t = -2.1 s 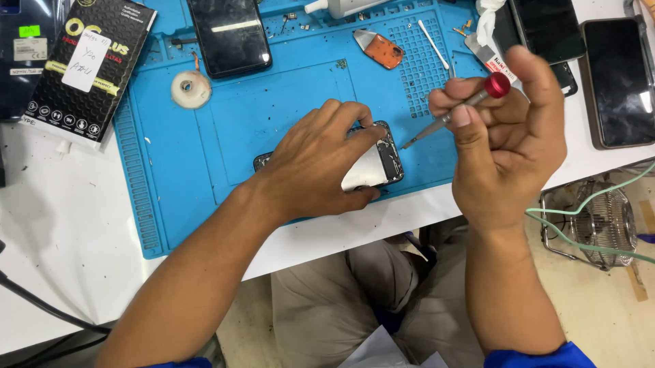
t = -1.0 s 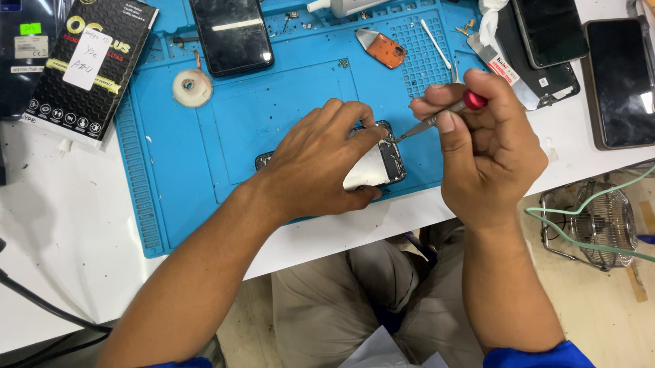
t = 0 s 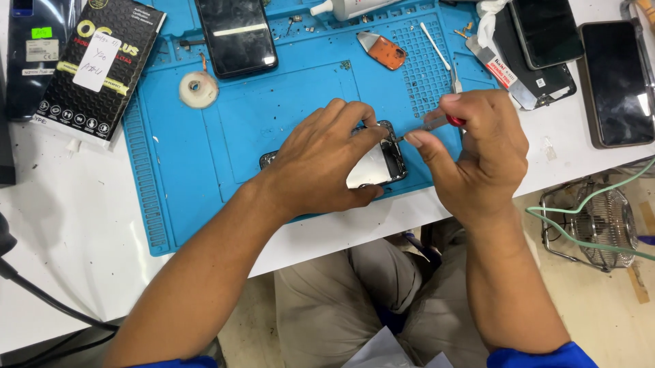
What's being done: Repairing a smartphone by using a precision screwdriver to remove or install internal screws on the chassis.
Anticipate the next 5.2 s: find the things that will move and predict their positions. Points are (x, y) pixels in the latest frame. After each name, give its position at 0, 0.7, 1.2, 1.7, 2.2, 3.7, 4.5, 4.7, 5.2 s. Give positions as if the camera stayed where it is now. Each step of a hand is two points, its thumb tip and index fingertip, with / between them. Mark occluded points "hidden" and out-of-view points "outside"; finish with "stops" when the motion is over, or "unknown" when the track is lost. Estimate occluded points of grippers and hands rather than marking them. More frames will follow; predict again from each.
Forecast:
silver precision screwdriver with red cap: (433, 124) (442, 114) (450, 105) (435, 107) (442, 104) (484, 103) (469, 107) stops
left hand: (375, 194)/(384, 133) (374, 195)/(385, 129) (375, 196)/(380, 136) (384, 191)/(380, 141) (385, 176)/(387, 137) (306, 76)/(305, 67) (266, 90)/(271, 83) (265, 85)/(266, 77) (338, 103)/(322, 92)
right hand: (410, 130)/(445, 105) (424, 119)/(469, 80) (437, 111)/(494, 58) (435, 104)/(475, 57) (444, 100)/(494, 55) (490, 95)/(560, 65) (470, 100)/(537, 67) (469, 101)/(533, 68) (462, 107)/(530, 74)

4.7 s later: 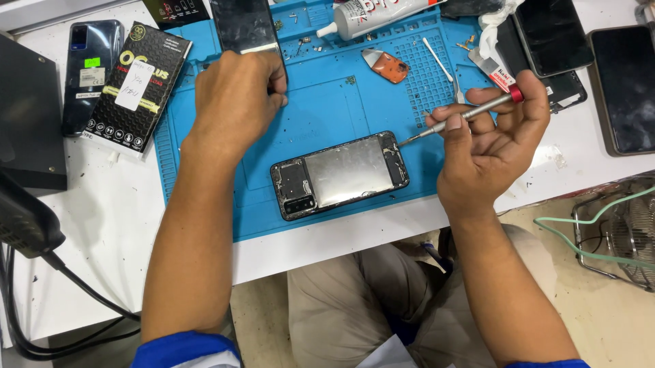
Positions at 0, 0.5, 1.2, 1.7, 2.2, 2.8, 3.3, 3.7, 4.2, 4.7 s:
silver precision screwdriver with red cap: (461, 118) (456, 120) (441, 121) (439, 127) (431, 125) (424, 125) (427, 123) (432, 129) (427, 123) (425, 119)
left hand: (276, 101)/(276, 94) (340, 116)/(326, 106) (375, 171)/(366, 142) (376, 171)/(367, 144) (374, 168)/(369, 140) (374, 170)/(369, 139) (375, 171)/(369, 142) (374, 165)/(366, 143) (383, 135)/(375, 141) (383, 132)/(364, 140)
right hand: (462, 112)/(521, 80) (454, 118)/(516, 86) (437, 122)/(495, 82) (433, 129)/(484, 92) (403, 133)/(448, 103) (409, 127)/(444, 91) (432, 125)/(447, 90) (434, 119)/(454, 100) (423, 119)/(449, 93) (420, 119)/(450, 82)

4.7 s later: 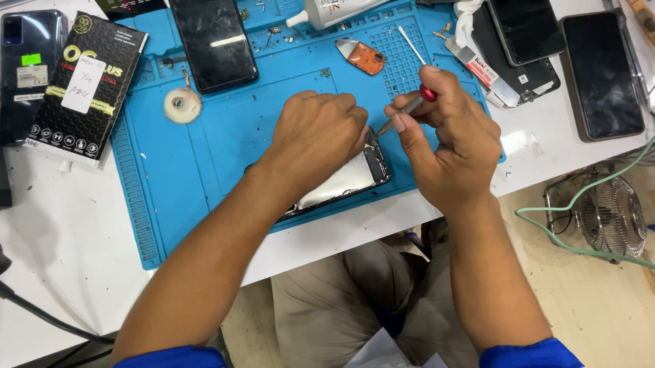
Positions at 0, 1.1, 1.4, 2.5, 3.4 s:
silver precision screwdriver with red cap: (405, 112) (407, 110) (406, 110) (416, 96) (406, 127)
left hand: (363, 126)/(344, 135) (356, 143)/(367, 139) (366, 146)/(367, 143) (301, 93)/(298, 91) (290, 91)/(290, 79)
right hand: (400, 112)/(429, 72) (391, 127)/(430, 69) (391, 123)/(429, 68) (403, 102)/(451, 49) (400, 131)/(424, 113)

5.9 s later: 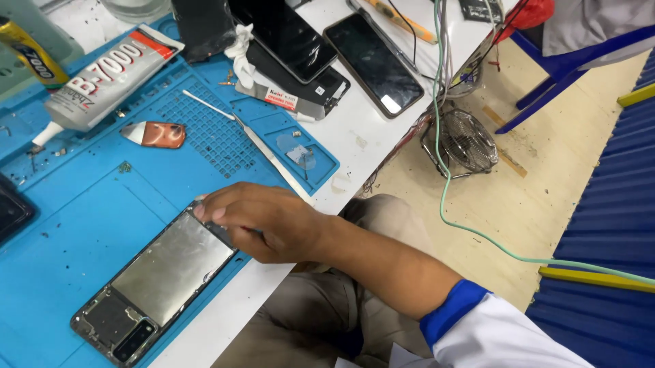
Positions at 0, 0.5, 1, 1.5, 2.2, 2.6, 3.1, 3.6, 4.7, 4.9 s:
silver precision screwdriver with red cap: hidden hidden (232, 209) (238, 193) (247, 179) (245, 178) (244, 182) (234, 192) (202, 186) (191, 187)
right hand: (222, 221)/(215, 220) (228, 215)/(221, 211) (230, 213)/(223, 202) (233, 201)/(238, 175) (244, 179)/(267, 152) (241, 176)/(266, 150) (240, 178)/(260, 157) (233, 186)/(250, 169) (199, 187)/(187, 156) (174, 197)/(174, 157)

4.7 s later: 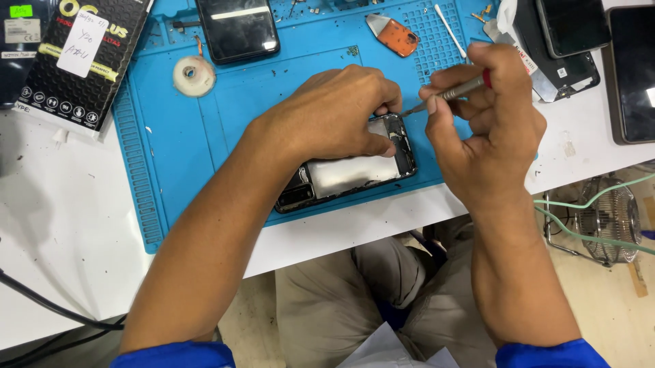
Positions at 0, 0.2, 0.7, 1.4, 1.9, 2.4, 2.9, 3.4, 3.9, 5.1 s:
silver precision screwdriver with red cap: (448, 95) (441, 91) (443, 83) (447, 79) (457, 79) (458, 78) (458, 85) (458, 86) (476, 84) (471, 87)
left hand: (392, 154)/(390, 120) (391, 159)/(392, 115) (391, 158)/(391, 117) (391, 160)/(392, 119) (391, 159)/(391, 120) (392, 160)/(395, 119) (387, 125)/(392, 121) (388, 125)/(394, 122) (385, 118)/(385, 125) (278, 61)/(278, 55)
right hand: (435, 96)/(473, 57) (413, 93)/(457, 53) (429, 84)/(456, 38) (428, 85)/(468, 23) (437, 80)/(479, 26) (442, 86)/(487, 24) (441, 95)/(482, 32) (442, 96)/(486, 30) (464, 98)/(509, 22) (461, 100)/(501, 22)

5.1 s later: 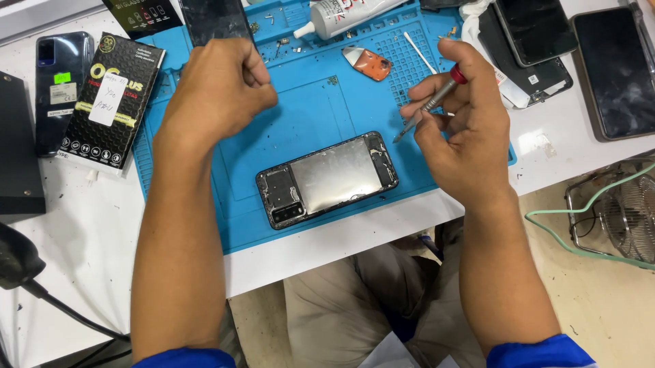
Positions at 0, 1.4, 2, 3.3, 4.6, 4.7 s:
silver precision screwdriver with red cap: (430, 105) (430, 103) (406, 107) (380, 106) stops
left hand: (265, 97)/(264, 93) (283, 101)/(252, 101) (345, 161)/(333, 146) (346, 162)/(337, 142) (345, 161)/(333, 137) (346, 160)/(335, 136)
right hand: (425, 117)/(443, 50) (406, 106)/(456, 36) (387, 111)/(434, 59) (368, 116)/(373, 77) (370, 124)/(368, 85) (360, 122)/(370, 84)

